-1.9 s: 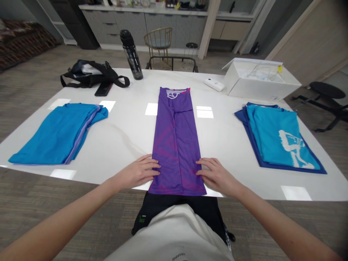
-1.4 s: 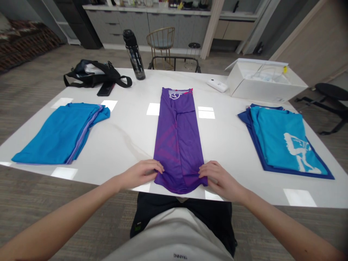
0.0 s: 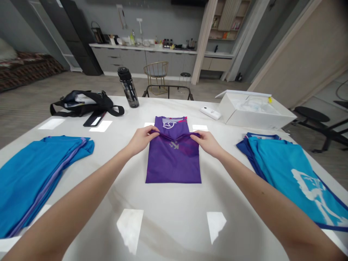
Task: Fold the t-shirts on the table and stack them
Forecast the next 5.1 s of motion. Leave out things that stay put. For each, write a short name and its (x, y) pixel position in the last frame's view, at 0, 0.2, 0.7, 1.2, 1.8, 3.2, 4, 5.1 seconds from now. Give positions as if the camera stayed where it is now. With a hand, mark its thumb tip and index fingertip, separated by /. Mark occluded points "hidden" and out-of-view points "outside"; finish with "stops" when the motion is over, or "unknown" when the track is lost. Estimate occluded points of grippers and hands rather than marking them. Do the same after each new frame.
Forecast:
dark purple t-shirt: (173, 152) (172, 141) stops
left hand: (159, 133)/(159, 133) (160, 113)/(162, 112) (171, 126)/(172, 122) (171, 126)/(170, 121) (170, 128)/(172, 124) (173, 150)/(174, 141) (172, 158)/(171, 147) (162, 172)/(163, 158)
right hand: (191, 136)/(188, 137) (187, 116)/(186, 119) (174, 125)/(174, 121) (173, 126)/(174, 121) (176, 126)/(176, 121) (175, 150)/(176, 141) (175, 160)/(175, 150) (190, 172)/(192, 157)

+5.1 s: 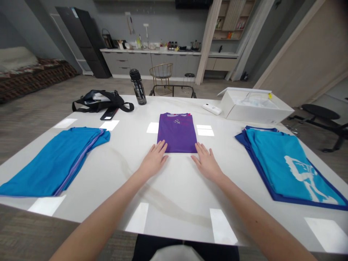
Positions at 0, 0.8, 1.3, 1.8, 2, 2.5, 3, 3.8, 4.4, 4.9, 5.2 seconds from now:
dark purple t-shirt: (177, 133) (177, 133) (177, 133) (177, 133) (177, 131) (184, 128) (249, 151) outside (302, 163) (280, 160) (289, 160)
left hand: (167, 155)/(168, 145) (166, 132)/(168, 128) (172, 118)/(169, 114) (166, 117)/(163, 118) (168, 115)/(166, 114) (173, 109)/(175, 107) (199, 105)/(199, 101) outside/(336, 151) (278, 129)/(276, 128) (265, 134)/(265, 125) (304, 180)/(302, 175)
right hand: (192, 156)/(193, 144) (188, 132)/(191, 126) (181, 116)/(184, 113) (186, 118)/(189, 118) (186, 117)/(188, 116) (198, 115)/(195, 109) (275, 114)/(264, 109) outside (322, 131)/(320, 128) (289, 138)/(294, 131) (312, 166)/(311, 165)

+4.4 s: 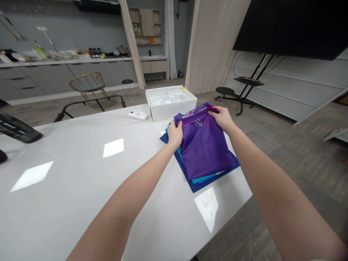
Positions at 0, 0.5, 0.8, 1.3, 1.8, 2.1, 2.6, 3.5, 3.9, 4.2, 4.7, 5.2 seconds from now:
dark purple t-shirt: (203, 144) (193, 144) (169, 177) stops
blue t-shirt with PEAK logo: outside outside outside outside outside outside outside outside outside outside (107, 182) (111, 182)
left hand: (180, 121)/(181, 119) (175, 128)/(173, 120) (202, 161)/(202, 157) (199, 172)/(199, 172) (210, 184)/(207, 177) (183, 208)/(188, 192) (60, 229)/(71, 216) outside outside outside (21, 224)/(38, 203) (1, 215)/(4, 223)
right hand: (207, 111)/(207, 109) (196, 123)/(198, 116) (211, 142)/(211, 141) (225, 165)/(219, 160) (223, 168)/(216, 161) (211, 171)/(212, 161) (85, 212)/(82, 208) outside outside outside (129, 163)/(133, 167) (80, 200)/(81, 180)

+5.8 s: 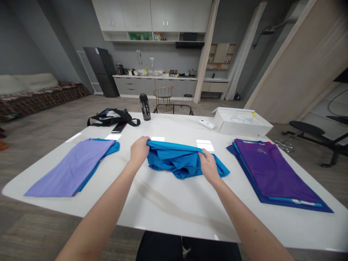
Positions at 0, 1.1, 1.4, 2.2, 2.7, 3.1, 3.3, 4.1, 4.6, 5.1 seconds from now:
blue t-shirt with PEAK logo: (179, 159) (184, 164) (185, 164) (185, 166) (181, 168) (181, 161) (182, 159) hidden (177, 153) (175, 166)
left hand: (145, 145)/(152, 141) (175, 175)/(174, 161) (167, 163)/(167, 165) (162, 154)/(166, 153) (161, 151)/(165, 151) (155, 142)/(157, 140) (155, 135)/(156, 135) unknown
right hand: (198, 151)/(195, 155) (199, 150)/(199, 154) (208, 148)/(210, 146) (212, 149)/(210, 153) (197, 163)/(200, 163) (204, 145)/(204, 145) (209, 142)/(210, 144) unknown

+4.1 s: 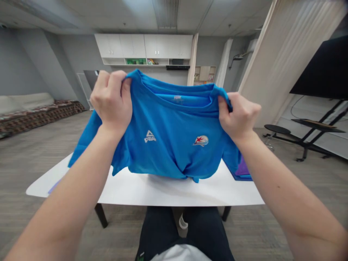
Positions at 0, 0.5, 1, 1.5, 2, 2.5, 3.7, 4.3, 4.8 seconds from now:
blue t-shirt with PEAK logo: (171, 130) (173, 144) (172, 167) (172, 161) (171, 163) (171, 168) (171, 162) (171, 159) (171, 159)
left hand: (131, 81)/(129, 79) (158, 100)/(155, 100) (161, 134)/(158, 136) (160, 132)/(161, 130) (155, 136)/(154, 134) (150, 140)/(149, 137) (162, 142)/(162, 138) (178, 173)/(179, 165) (181, 196)/(183, 189)
right hand: (220, 100)/(220, 100) (188, 99)/(193, 101) (179, 134)/(181, 136) (179, 129)/(180, 130) (189, 135)/(190, 135) (191, 140)/(192, 138) (188, 139)/(189, 137) (181, 171)/(179, 165) (185, 194)/(184, 191)

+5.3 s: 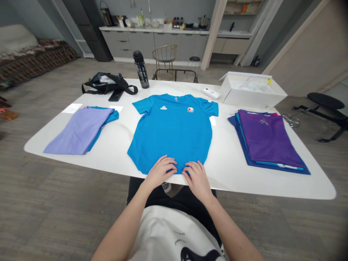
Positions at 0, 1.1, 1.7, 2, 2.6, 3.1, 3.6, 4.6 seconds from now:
blue t-shirt with PEAK logo: (173, 131) (170, 133) (173, 133) (176, 134) (174, 133) (175, 134) (176, 137) (175, 139)
left hand: (177, 171)/(177, 172) (176, 171)/(178, 168) (165, 167)/(170, 163) (141, 164)/(147, 154) (123, 162)/(129, 152) (116, 169)/(122, 162) (123, 172)/(127, 170) (138, 168)/(142, 166)
right hand: (185, 172)/(182, 173) (201, 169)/(197, 164) (206, 169)/(202, 160) (217, 167)/(217, 161) (222, 170)/(221, 167) (230, 177)/(226, 171) (223, 181)/(218, 180) (220, 182)/(221, 183)

